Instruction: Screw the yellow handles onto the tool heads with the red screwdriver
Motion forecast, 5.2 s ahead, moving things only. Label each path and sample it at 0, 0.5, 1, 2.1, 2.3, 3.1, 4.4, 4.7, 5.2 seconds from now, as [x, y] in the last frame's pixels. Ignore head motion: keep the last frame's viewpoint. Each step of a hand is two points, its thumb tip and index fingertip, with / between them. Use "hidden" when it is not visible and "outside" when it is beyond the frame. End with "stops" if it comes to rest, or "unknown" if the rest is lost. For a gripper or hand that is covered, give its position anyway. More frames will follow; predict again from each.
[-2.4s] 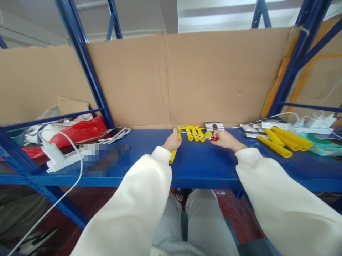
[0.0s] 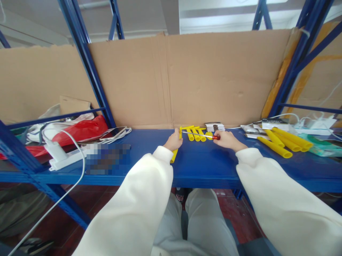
yellow T-shaped scraper: [177, 146] [177, 146] [177, 145] [177, 146] [177, 146] [177, 146] [195, 145] [195, 145] [190, 145]
left hand: [181, 139]/[181, 133] [182, 139]/[181, 133] [181, 139]/[181, 133] [182, 139]/[182, 133] [182, 139]/[182, 134] [181, 139]/[181, 133] [200, 141]/[204, 136] [199, 141]/[203, 135] [197, 139]/[197, 132]
right hand: [214, 140]/[214, 139] [214, 140]/[214, 139] [214, 140]/[214, 139] [214, 140]/[215, 139] [215, 141]/[215, 139] [216, 142]/[216, 140] [203, 135]/[207, 137] [202, 135]/[206, 137] [231, 137]/[229, 138]

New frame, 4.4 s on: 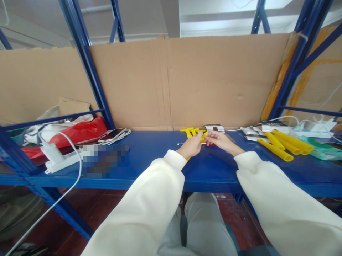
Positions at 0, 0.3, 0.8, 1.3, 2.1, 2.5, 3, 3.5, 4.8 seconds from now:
yellow T-shaped scraper: [194, 147] [194, 147] [190, 147] [191, 146] [214, 140] [189, 125] [184, 138] stops
left hand: [200, 143]/[204, 138] [199, 143]/[202, 137] [197, 141]/[197, 134] [199, 139]/[197, 133] [219, 132]/[220, 129] [189, 128]/[194, 119] [185, 140]/[193, 131] stops
right hand: [202, 137]/[207, 139] [202, 137]/[206, 139] [231, 139]/[228, 140] [228, 134]/[226, 135] [233, 130]/[230, 130] [223, 138]/[220, 142] unknown

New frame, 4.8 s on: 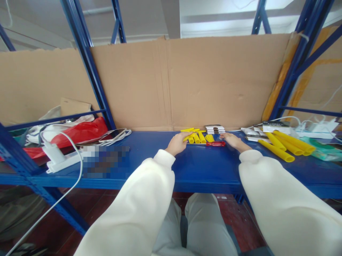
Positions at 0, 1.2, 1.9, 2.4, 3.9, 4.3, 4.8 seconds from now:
thin metal scraper blade: hidden [226, 130] [230, 138] stops
small yellow clamp plate: hidden hidden hidden [199, 142] [211, 135] [210, 138] [210, 138]
left hand: [185, 141]/[194, 133] [187, 142]/[195, 138] [188, 143]/[197, 139] [190, 144]/[196, 141] [192, 145]/[199, 142] [192, 145]/[199, 142] [192, 143]/[198, 128]
right hand: [223, 133]/[218, 136] [229, 131]/[227, 134] [232, 134]/[234, 136] [208, 137]/[202, 130] [213, 136]/[211, 134] [214, 138]/[212, 137] [194, 140]/[191, 136]

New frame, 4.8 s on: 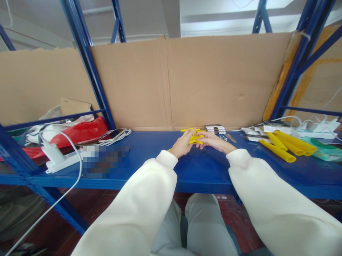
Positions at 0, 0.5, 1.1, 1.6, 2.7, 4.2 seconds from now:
yellow T-shaped scraper: [190, 141] [202, 135] [193, 121] [182, 132] stops
left hand: [192, 143]/[198, 128] [194, 144]/[196, 134] [187, 134]/[186, 124] [183, 135]/[180, 134] [184, 141]/[185, 135] [190, 142]/[194, 139]
right hand: [194, 140]/[191, 136] [217, 126]/[216, 124] [223, 115]/[216, 122] [214, 119]/[213, 125] [204, 146]/[206, 144] [205, 146]/[203, 145]

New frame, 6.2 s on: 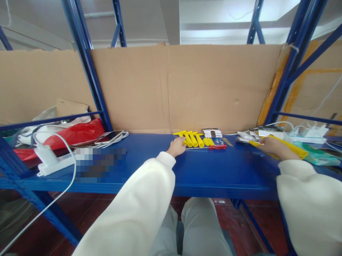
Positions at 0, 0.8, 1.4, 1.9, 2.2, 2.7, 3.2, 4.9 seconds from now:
yellow T-shaped scraper: [261, 146] [193, 134] [194, 135] [193, 138] [193, 138] [191, 139] hidden hidden
black and white card sleeve: [244, 139] [189, 128] [188, 130] [189, 132] [189, 134] [185, 129] [184, 132] [211, 131]
left hand: [184, 144]/[187, 138] [187, 140]/[186, 132] [182, 137]/[182, 131] [192, 138]/[195, 134] [193, 140]/[195, 138] [185, 134]/[188, 132] unknown
right hand: [256, 144]/[257, 145] [194, 138]/[195, 127] [194, 139]/[195, 128] [193, 140]/[193, 128] [193, 141]/[192, 129] [192, 133]/[190, 132] [189, 133]/[193, 138] [212, 131]/[213, 126]

